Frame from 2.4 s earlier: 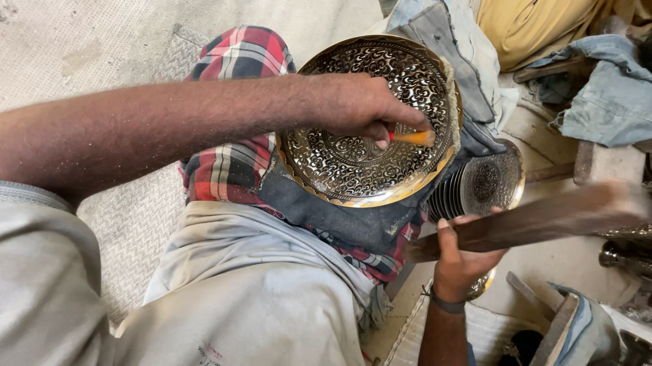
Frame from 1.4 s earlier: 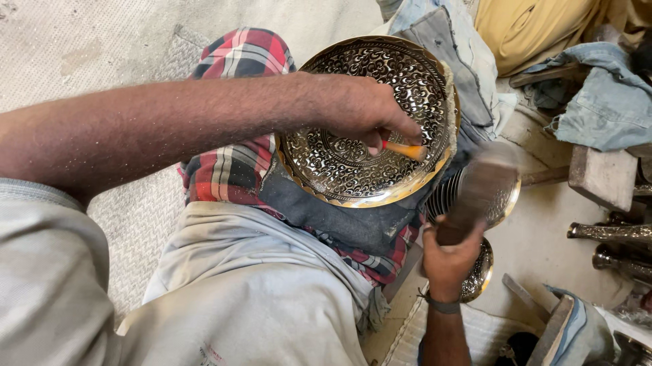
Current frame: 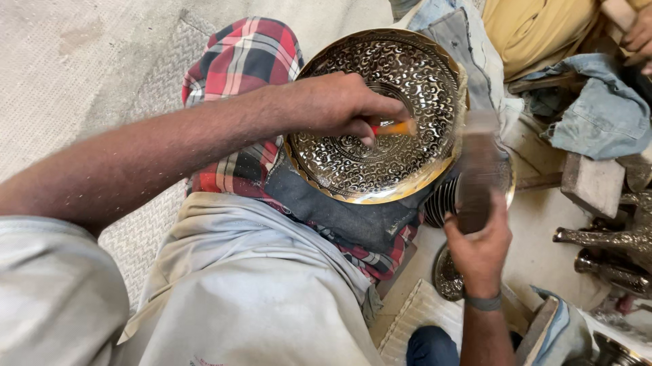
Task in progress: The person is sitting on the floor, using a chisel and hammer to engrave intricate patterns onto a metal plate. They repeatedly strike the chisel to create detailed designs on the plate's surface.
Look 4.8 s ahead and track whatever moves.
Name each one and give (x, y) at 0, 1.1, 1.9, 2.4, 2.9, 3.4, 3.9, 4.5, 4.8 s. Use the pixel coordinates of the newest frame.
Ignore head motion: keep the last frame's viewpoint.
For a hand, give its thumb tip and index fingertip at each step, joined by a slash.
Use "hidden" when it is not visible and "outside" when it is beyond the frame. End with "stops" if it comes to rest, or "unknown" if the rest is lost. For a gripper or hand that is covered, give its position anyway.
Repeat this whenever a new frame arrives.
orange-handled chisel with red band: (389, 129) (357, 113) (334, 114) (333, 76) (357, 125) (370, 139) (365, 137) (367, 144) (364, 144)
wooden bar mallet: (477, 175) (511, 117) (434, 104) (472, 157) (546, 161) (459, 169) (467, 164) (457, 178) (449, 187)
large engraved brass plate: (375, 117) (375, 117) (375, 117) (371, 129) (385, 122) stops
left hand: (376, 146)/(412, 122) (357, 132)/(365, 94) (341, 129)/(334, 93) (334, 100)/(330, 69) (353, 150)/(362, 112) (362, 156)/(382, 123) (360, 155)/(378, 122) (360, 159)/(375, 124) (361, 162)/(375, 123)
right hand: (449, 221)/(483, 192) (478, 183)/(501, 136) (466, 157)/(469, 101) (411, 192)/(453, 168) (446, 184)/(504, 173) (435, 214)/(478, 196) (456, 216)/(488, 180) (458, 224)/(493, 187) (460, 220)/(488, 178)

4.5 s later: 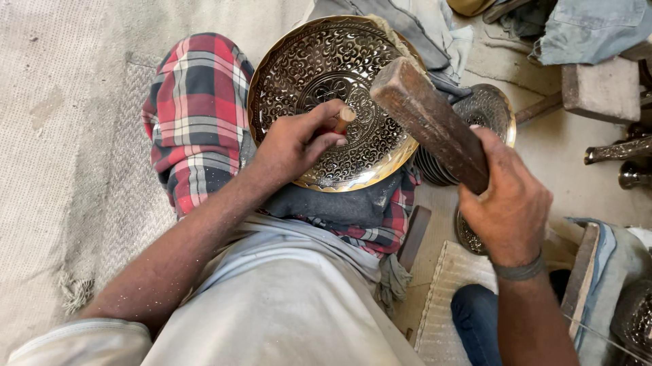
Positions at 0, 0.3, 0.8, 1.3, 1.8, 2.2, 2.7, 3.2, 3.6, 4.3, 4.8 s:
orange-handled chisel with red band: (340, 125) (338, 126) (345, 123) (344, 125) (348, 126) (349, 128) (354, 130) (353, 132) (351, 125) (339, 127) (344, 134)
wooden bar mallet: (440, 130) (434, 141) (440, 138) (464, 127) (523, 137) (473, 156) (473, 157) (436, 166) (437, 150) (494, 124) (504, 135)
left hand: (339, 142)/(341, 103) (341, 144)/(341, 101) (344, 143)/(347, 102) (343, 144)/(351, 105) (344, 146)/(359, 108) (345, 145)/(363, 106) (346, 148)/(367, 113) (344, 148)/(365, 113) (346, 145)/(361, 104) (339, 147)/(346, 105) (342, 147)/(358, 110)
right hand: (457, 176)/(478, 128) (457, 171)/(469, 120) (466, 178)/(487, 127) (463, 192)/(478, 142) (424, 187)/(493, 159) (447, 196)/(492, 151) (453, 208)/(479, 163) (449, 207)/(471, 172) (456, 198)/(490, 163) (454, 179)/(499, 132) (455, 191)/(511, 153)

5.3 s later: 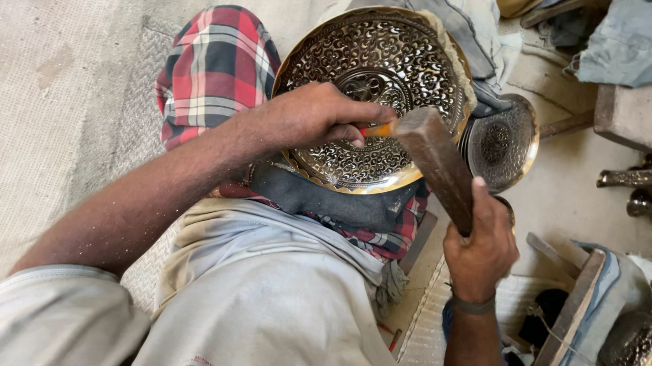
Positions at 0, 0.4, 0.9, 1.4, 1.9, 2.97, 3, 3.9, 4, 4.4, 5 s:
orange-handled chisel with red band: (373, 131) (379, 135) (380, 139) (375, 138) (374, 142) (367, 151) (365, 151) (358, 155) (389, 96) outside outside
wooden bar mallet: (443, 175) (464, 191) (487, 173) (505, 188) (513, 207) (495, 211) (472, 209) (412, 197) (457, 215) (413, 203) (528, 164)
large engraved brass plate: (371, 100) (371, 100) (371, 100) (371, 100) (371, 100) (371, 100) (371, 100) (371, 100) (371, 100) (342, 161) (389, 136)
left hand: (358, 139)/(394, 112) (370, 154)/(396, 115) (368, 152)/(401, 121) (363, 155)/(396, 130) (360, 159)/(395, 136) (347, 165)/(392, 147) (347, 166)/(392, 148) (355, 156)/(394, 153) (378, 119)/(411, 102) outside (320, 5)/outside
right hand: (454, 216)/(499, 184) (420, 227)/(453, 200) (452, 214)/(487, 183) (441, 217)/(481, 190) (431, 224)/(470, 199) (416, 227)/(454, 204) (416, 227)/(455, 205) (398, 233)/(425, 211) (402, 230)/(427, 216) (361, 226)/(396, 209) (433, 182)/(464, 177)

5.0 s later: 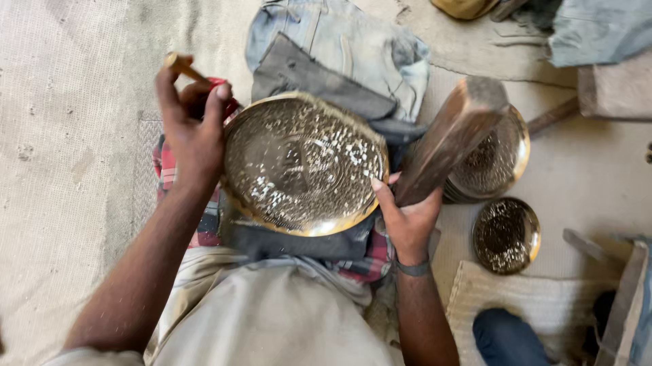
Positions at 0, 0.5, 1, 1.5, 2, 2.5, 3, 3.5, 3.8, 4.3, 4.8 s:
orange-handled chisel with red band: (202, 80) (276, 108) (320, 145) (321, 147) (323, 147) (324, 150) (324, 152) (319, 153) (321, 153) (324, 152) (322, 160)
wooden bar mallet: (446, 142) (427, 148) (387, 168) (408, 160) (401, 166) (394, 170) (401, 167) (389, 169) (446, 163) (423, 160) (403, 188)
large engraved brass plate: (304, 164) (316, 147) (305, 139) stops
left hand: (221, 90)/(184, 62) (291, 135)/(280, 104) (316, 164)/(322, 132) (319, 168)/(327, 133) (321, 168)/(332, 135) (321, 169)/(334, 137) (322, 170)/(328, 133) stops
right hand: (375, 186)/(400, 172) (380, 188)/(411, 161) (390, 213)/(416, 174) (407, 206)/(421, 169) (404, 212)/(428, 170) (405, 221)/(424, 181) (406, 218)/(427, 179) (409, 210)/(422, 166) (421, 209)/(442, 169) (419, 212)/(430, 170) (413, 210)/(429, 169)

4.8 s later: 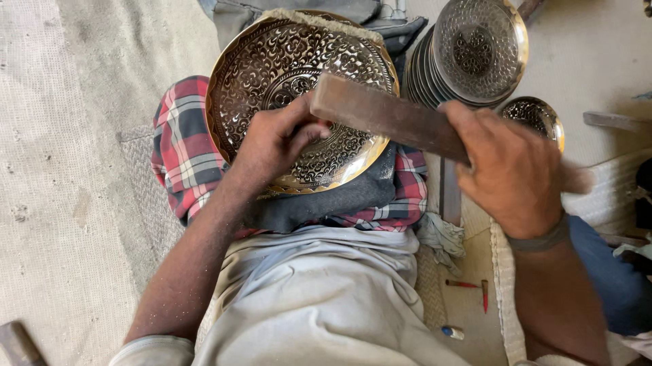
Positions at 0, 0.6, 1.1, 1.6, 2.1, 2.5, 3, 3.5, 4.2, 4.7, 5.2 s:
wooden bar mallet: (428, 132) (507, 96) (411, 113) (410, 133) (426, 119) (478, 89) (415, 139) (530, 112) (440, 134) (425, 144) (468, 131)
left hand: (326, 134)/(322, 92) (327, 136)/(327, 93) (328, 138)/(329, 101) (329, 141)/(333, 103) (331, 136)/(330, 99) (329, 137)/(329, 96) (327, 138)/(335, 100) (329, 146)/(334, 105) (327, 147)/(338, 107) (325, 151)/(339, 112) (324, 150)/(342, 117)
right hand: (446, 155)/(457, 100) (445, 160)/(460, 111) (437, 162)/(452, 111) (441, 170)/(453, 125) (448, 175)/(464, 123) (445, 155)/(473, 101) (450, 176)/(463, 121) (439, 167)/(468, 129) (438, 178)/(452, 144) (445, 179)/(457, 139) (440, 192)/(457, 147)

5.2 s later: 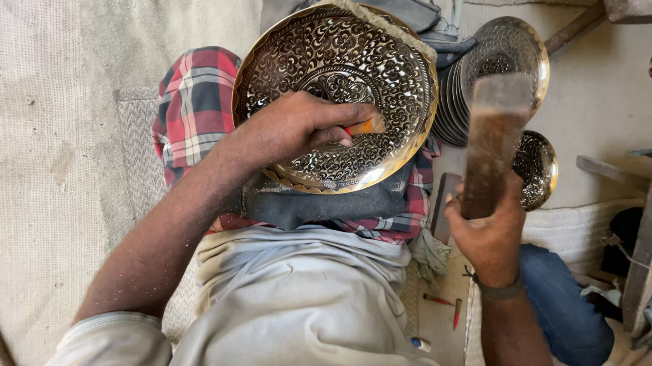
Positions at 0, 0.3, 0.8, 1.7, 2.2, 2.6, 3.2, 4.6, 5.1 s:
orange-handled chisel with red band: (360, 128) (353, 119) (347, 122) (346, 125) (350, 124) (349, 122) (334, 118) (338, 125) (340, 131)
wooden bar mallet: (491, 150) (435, 155) (541, 148) (434, 143) (497, 129) (477, 140) (475, 102) (494, 112) (457, 148)
left hand: (351, 144)/(376, 113) (349, 139)/(369, 103) (343, 144)/(352, 102) (345, 144)/(358, 100) (345, 142)/(362, 102) (343, 141)/(364, 104) (330, 136)/(346, 95) (329, 142)/(354, 106) (332, 146)/(358, 115)
right hand: (450, 205)/(478, 164) (434, 201)/(461, 169) (463, 170)/(554, 122) (460, 188)/(488, 134) (458, 184)/(517, 137) (454, 186)/(509, 140) (436, 155)/(484, 112) (449, 183)/(470, 142) (441, 192)/(465, 165)

